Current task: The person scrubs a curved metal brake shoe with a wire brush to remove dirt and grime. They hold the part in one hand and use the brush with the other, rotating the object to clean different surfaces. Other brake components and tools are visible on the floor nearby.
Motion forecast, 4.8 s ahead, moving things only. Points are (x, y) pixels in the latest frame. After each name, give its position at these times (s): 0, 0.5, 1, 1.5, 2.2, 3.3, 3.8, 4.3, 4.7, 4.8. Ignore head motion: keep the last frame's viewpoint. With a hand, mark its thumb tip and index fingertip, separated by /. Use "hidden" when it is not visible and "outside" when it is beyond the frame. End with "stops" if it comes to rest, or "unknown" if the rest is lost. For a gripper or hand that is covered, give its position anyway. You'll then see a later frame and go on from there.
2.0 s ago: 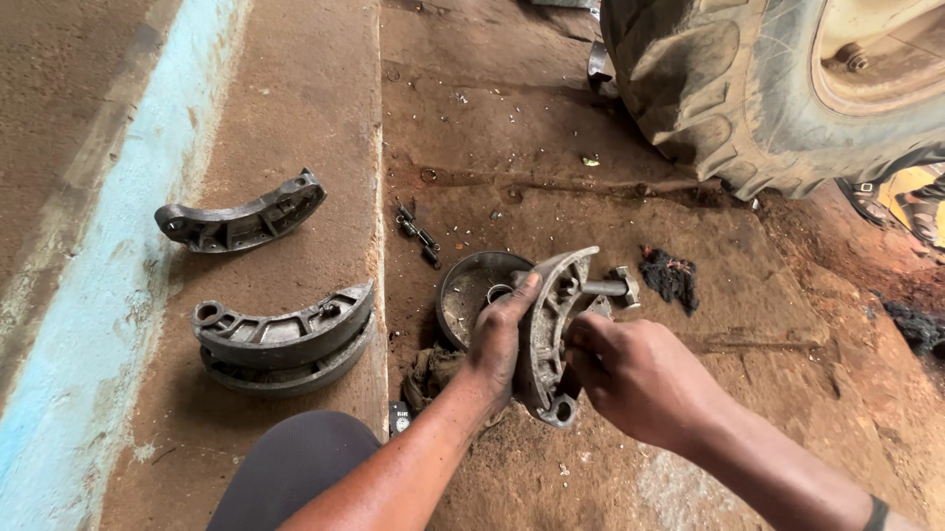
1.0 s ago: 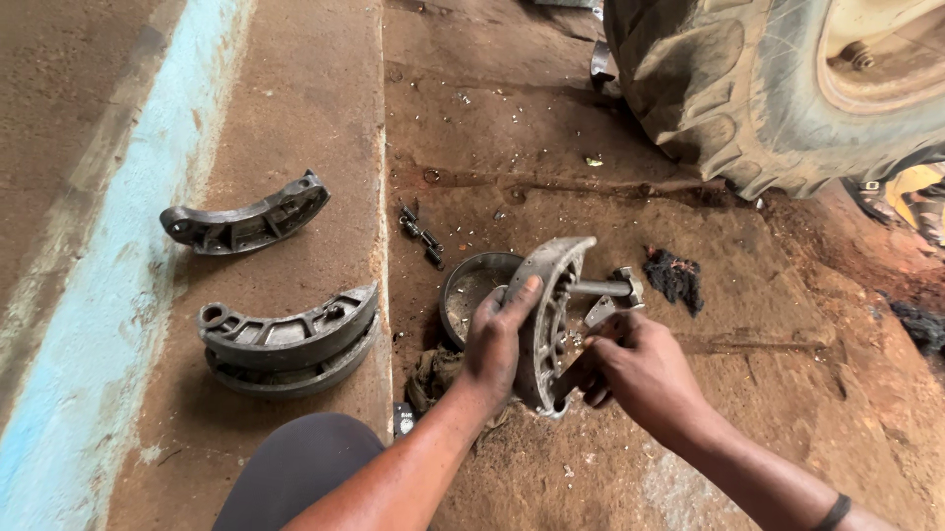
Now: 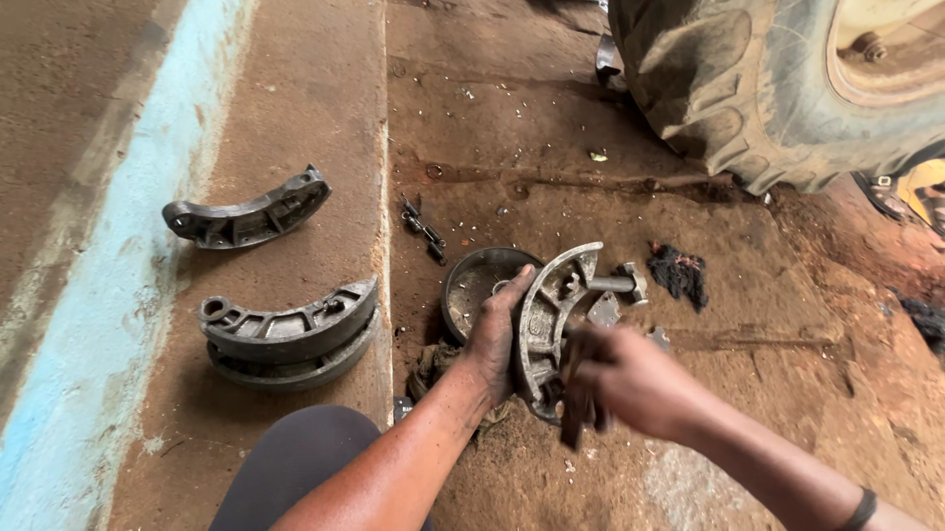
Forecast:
curved silver metal brake shoe: (543, 324) (539, 337) (537, 336) (551, 347) (542, 333) (555, 338) stops
flat rusty metal scraper blade: (576, 401) (587, 340) (593, 346) (599, 304) (600, 320) (610, 330) (612, 323) (600, 329) (598, 338) (609, 333)
left hand: (526, 268)/(563, 297) (519, 285)/(555, 306) (522, 284)/(542, 306) (528, 277)/(580, 297) (539, 295)/(558, 306) (551, 294)/(575, 311) stops
right hand: (563, 358)/(552, 327) (582, 330)/(579, 341) (597, 328)/(596, 320) (611, 303)/(602, 304) (608, 323)/(601, 317) (579, 355)/(576, 359) (585, 341)/(583, 351) (573, 357)/(578, 370) (574, 374)/(575, 383) (582, 361)/(584, 367)

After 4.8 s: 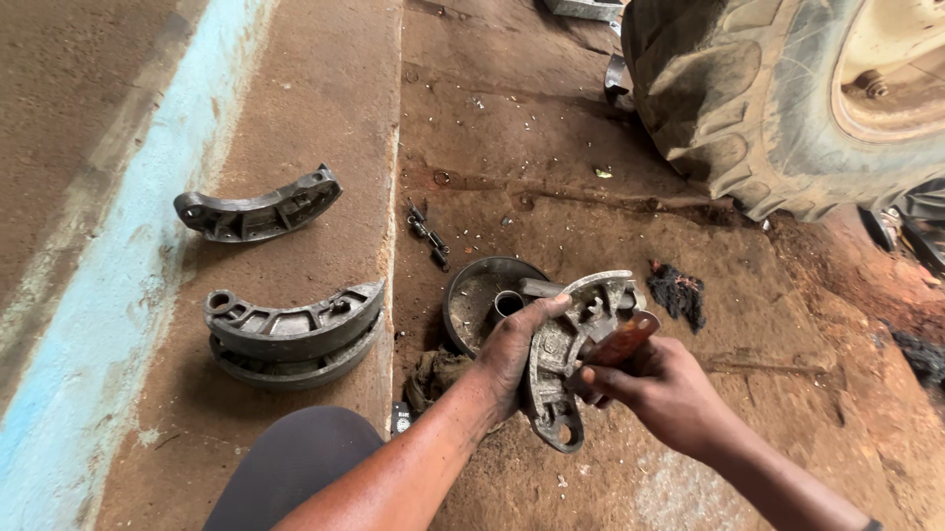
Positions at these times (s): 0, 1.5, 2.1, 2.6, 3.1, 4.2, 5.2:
curved silver metal brake shoe: (560, 350) (534, 324) (533, 324) (530, 319) (535, 326) (542, 343) (542, 343)
flat rusty metal scraper blade: (617, 347) (598, 352) (599, 355) (608, 344) (617, 348) (592, 348) (589, 360)
left hand: (561, 302)/(583, 319) (521, 283)/(541, 299) (523, 280)/(543, 297) (518, 278)/(536, 291) (528, 279)/(548, 291) (541, 289)/(565, 313) (545, 290)/(564, 310)
right hand: (590, 373)/(590, 380) (564, 383)/(572, 395) (574, 384)/(572, 391) (577, 368)/(581, 383) (589, 371)/(589, 383) (574, 379)/(572, 385) (576, 393)/(570, 399)

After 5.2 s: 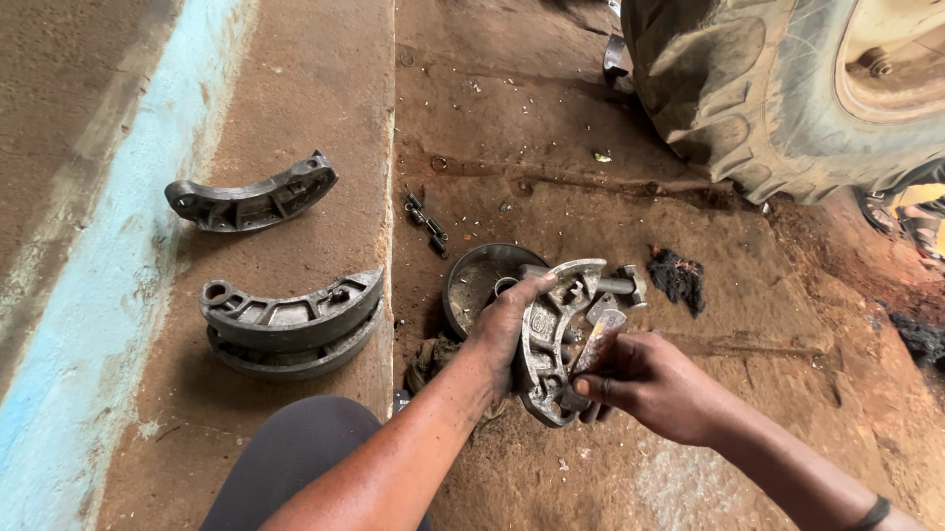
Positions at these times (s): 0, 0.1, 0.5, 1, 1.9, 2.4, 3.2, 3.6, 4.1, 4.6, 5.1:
curved silver metal brake shoe: (545, 333) (540, 330) (537, 324) (524, 305) (528, 302) (526, 306) stops
flat rusty metal scraper blade: (594, 350) (598, 336) (603, 343) (603, 334) (607, 323) (605, 329) (605, 325) (611, 318) (612, 317) (603, 327) (598, 333)
left hand: (549, 279)/(567, 300) (541, 276)/(565, 298) (533, 274)/(554, 291) (511, 260)/(540, 279) (510, 260)/(527, 273) (510, 268)/(518, 272) (511, 272)/(518, 284) (507, 266)/(525, 286) (503, 267)/(524, 279) (506, 264)/(532, 278) (512, 267)/(543, 283)
right hand: (580, 383)/(574, 390) (579, 365)/(583, 376) (580, 375)/(582, 380) (579, 364)/(581, 372) (579, 345)/(573, 348) (577, 352)/(573, 357) (580, 348)/(575, 353) (585, 339)/(582, 345) (586, 339)/(580, 345) (582, 354)/(583, 365) (571, 363)/(571, 370)

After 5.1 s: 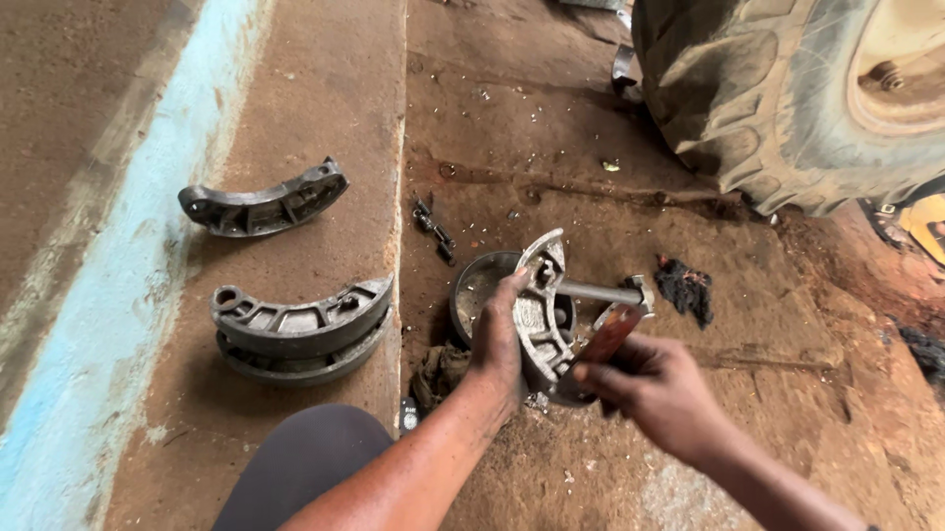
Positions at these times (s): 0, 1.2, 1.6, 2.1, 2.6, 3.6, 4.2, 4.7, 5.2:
curved silver metal brake shoe: (534, 316) (574, 369) (570, 373) (576, 390) (570, 392) (571, 395) (584, 386) stops
flat rusty metal scraper blade: (605, 339) (635, 329) (616, 346) (618, 326) (612, 328) (606, 335) (645, 311) (653, 302) (641, 307)
left hand: (520, 271)/(550, 288) (580, 300)/(612, 333) (573, 304)/(611, 338) (584, 309)/(611, 352) (586, 310)/(610, 359) (587, 312)/(613, 349) (579, 311)/(614, 349) (584, 312)/(610, 352) (580, 312)/(607, 353)
right hand: (579, 369)/(578, 376) (625, 351)/(616, 350) (594, 374)/(588, 371) (593, 351)/(584, 359) (589, 354)/(580, 353) (583, 368)/(573, 367) (620, 339)/(606, 346) (624, 324)/(615, 330) (619, 332)/(608, 336)

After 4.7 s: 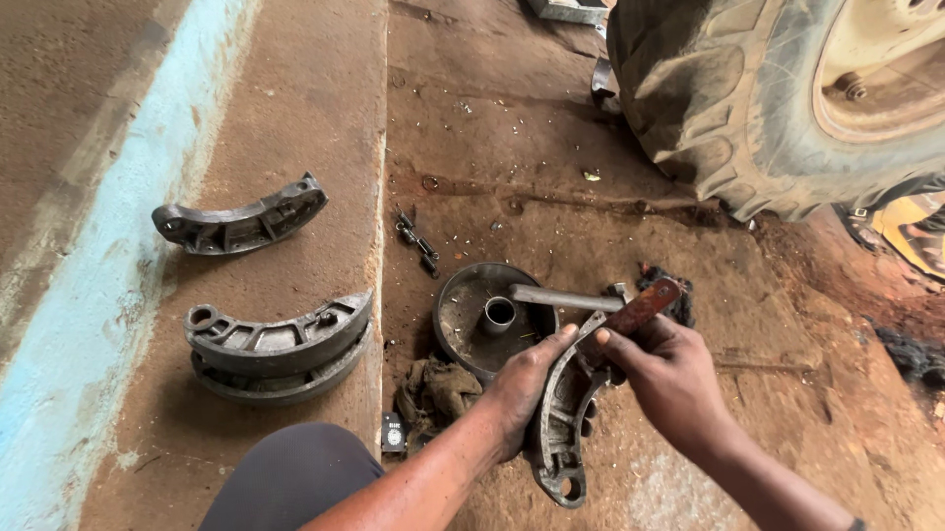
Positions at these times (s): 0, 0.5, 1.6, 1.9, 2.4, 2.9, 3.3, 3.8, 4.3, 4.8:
flat rusty metal scraper blade: (635, 314) (624, 319) (675, 305) (686, 300) (655, 309) (643, 317) (649, 318) (637, 317) (677, 293) (618, 354)
left hand: (566, 326)/(595, 365) (563, 325)/(592, 365) (549, 323)/(584, 348) (553, 327)/(586, 358) (558, 340)/(593, 366) (558, 316)/(601, 352) (561, 328)/(595, 365) (557, 323)/(592, 358) (556, 327)/(591, 358) (552, 341)/(588, 378)
right hand: (607, 336)/(599, 342) (603, 344)/(592, 349) (650, 316)/(643, 334) (645, 305)/(635, 313) (622, 322)/(611, 327) (603, 334)/(597, 336) (616, 333)/(608, 345) (604, 338)/(601, 353) (652, 304)/(646, 317) (607, 362)/(593, 353)

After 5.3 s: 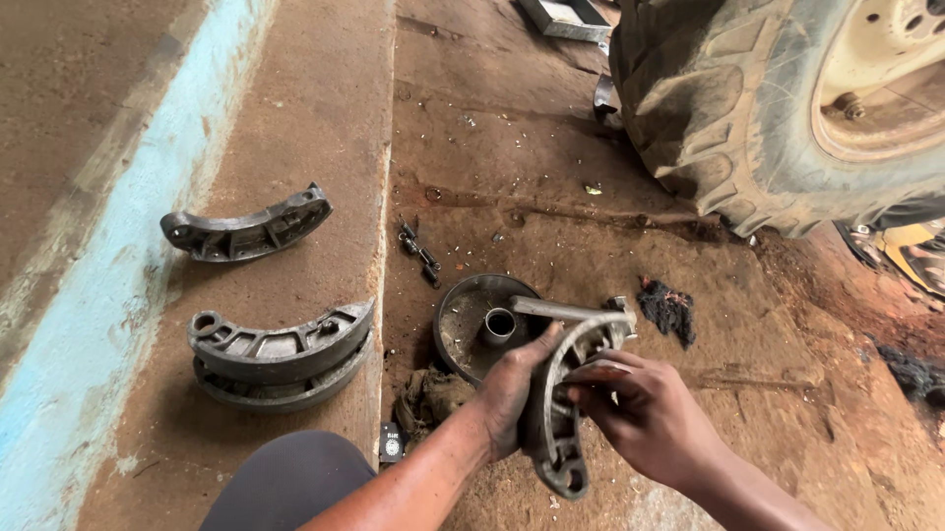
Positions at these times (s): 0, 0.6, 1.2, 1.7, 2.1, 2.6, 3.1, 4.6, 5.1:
curved silver metal brake shoe: (558, 394) (558, 359) (569, 390) (548, 405) (560, 396) (546, 407) (556, 381) (536, 374) (527, 364)
flat rusty metal scraper blade: (596, 375) (647, 335) (601, 367) (599, 352) (601, 364) (583, 360) (619, 338) (613, 347) (607, 371)
left hand: (554, 320)/(587, 365) (565, 370)/(569, 364) (561, 327)/(581, 372) (541, 337)/(571, 374) (560, 344)/(582, 370) (553, 340)/(581, 375) (543, 333)/(578, 362) (519, 320)/(561, 352) (501, 321)/(547, 342)
right hand: (579, 401)/(569, 392) (625, 359)/(614, 352) (586, 398)/(572, 393) (575, 372)/(574, 375) (581, 394)/(571, 394) (567, 401)/(561, 407) (599, 367)/(594, 379) (589, 378)/(586, 395) (576, 392)/(562, 385)

